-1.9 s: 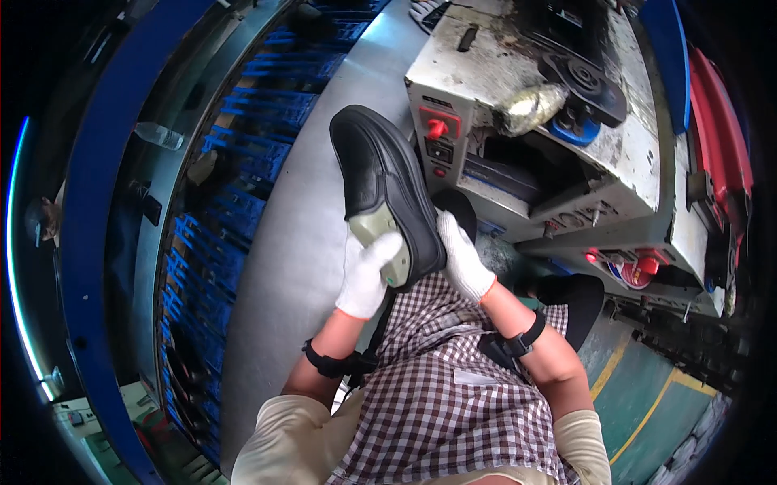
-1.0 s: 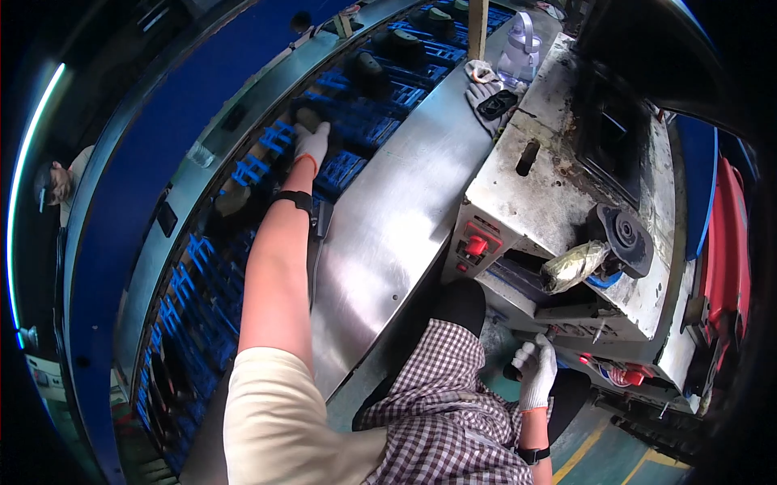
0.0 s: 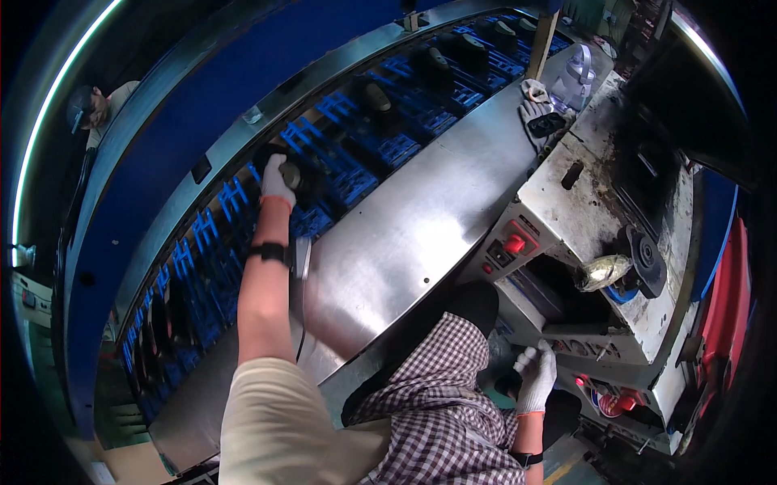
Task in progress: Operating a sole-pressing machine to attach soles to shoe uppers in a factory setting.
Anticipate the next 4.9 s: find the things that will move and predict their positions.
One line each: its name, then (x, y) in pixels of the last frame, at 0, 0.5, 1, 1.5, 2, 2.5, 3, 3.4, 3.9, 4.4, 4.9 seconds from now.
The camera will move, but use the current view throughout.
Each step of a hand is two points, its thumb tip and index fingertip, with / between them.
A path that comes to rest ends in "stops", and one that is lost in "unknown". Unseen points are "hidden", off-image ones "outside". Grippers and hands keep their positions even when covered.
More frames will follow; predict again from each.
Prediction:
black shoe on green last: (287, 172) (469, 220) (677, 211) (665, 177) (687, 189) hidden hidden hidden hidden hidden hidden
red press lid with black handle: (694, 97) (694, 97) (694, 97) (694, 97) (708, 123) (668, 172) (658, 171) stops
latch lever with tape-wrapped handle: (620, 268) (620, 268) (620, 268) (620, 268) (620, 268) (619, 269) (641, 287) (652, 297) stops
left hand: (295, 156)/(300, 162) (397, 217)/(445, 191) (616, 150)/(602, 116) unknown
right hand: (555, 355)/(546, 346) (495, 314)/(519, 242) (710, 219)/(688, 191) (645, 163)/(662, 156) (707, 262)/(708, 241) (576, 304)/(559, 268) (637, 318)/(611, 286) (666, 406)/(677, 385) (694, 439)/(696, 435) unknown

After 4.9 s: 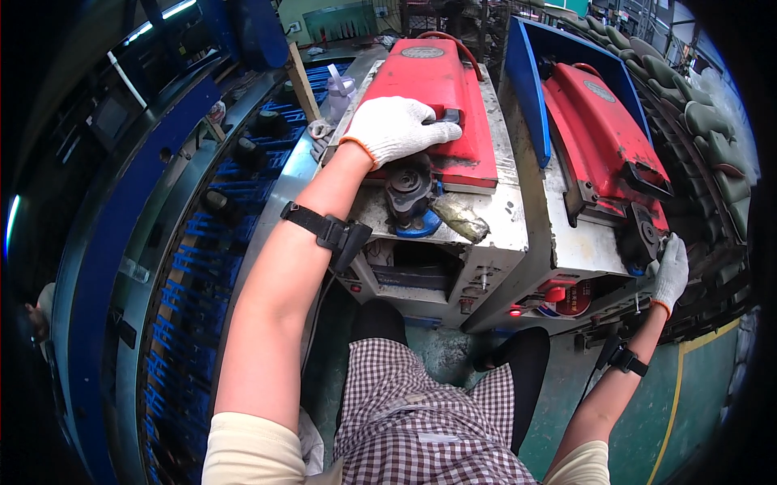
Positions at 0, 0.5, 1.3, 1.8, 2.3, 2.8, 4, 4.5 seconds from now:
black shoe on green last: hidden hidden hidden hidden hidden (601, 158) (508, 243) (365, 311)
red press lid with black handle: (426, 104) (427, 105) (425, 105) (417, 158) stops
red press lid with black handle: (603, 136) (603, 136) (603, 136) (603, 136) (614, 145) (660, 91) (656, 109) hidden
latch lever with tape-wrapped handle: (656, 245) (656, 245) (654, 242) (651, 253) (646, 256) stops
left hand: (458, 134)/(425, 135) (460, 134)/(426, 133) (457, 133)/(424, 131) (547, 160)/(551, 125) (599, 216)/(623, 191) (658, 70)/(662, 36) (432, 200)/(484, 190) (300, 287)/(344, 272)
right hand: (674, 237)/(675, 234) (674, 237)/(676, 235) (673, 236)/(675, 233) (668, 234)/(665, 236) (619, 273)/(645, 252) (620, 171)/(632, 148) (595, 303)/(541, 240) (430, 326)/(389, 317)

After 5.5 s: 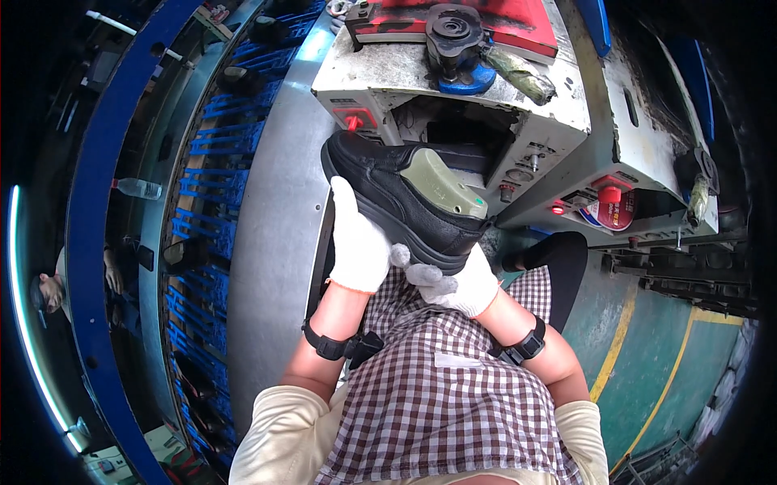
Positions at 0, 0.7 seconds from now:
black shoe on green last: (407, 200) (431, 231)
left hand: (339, 177)/(385, 158) (418, 247)/(418, 199)
right hand: (451, 209)/(398, 215) (471, 238)/(442, 238)

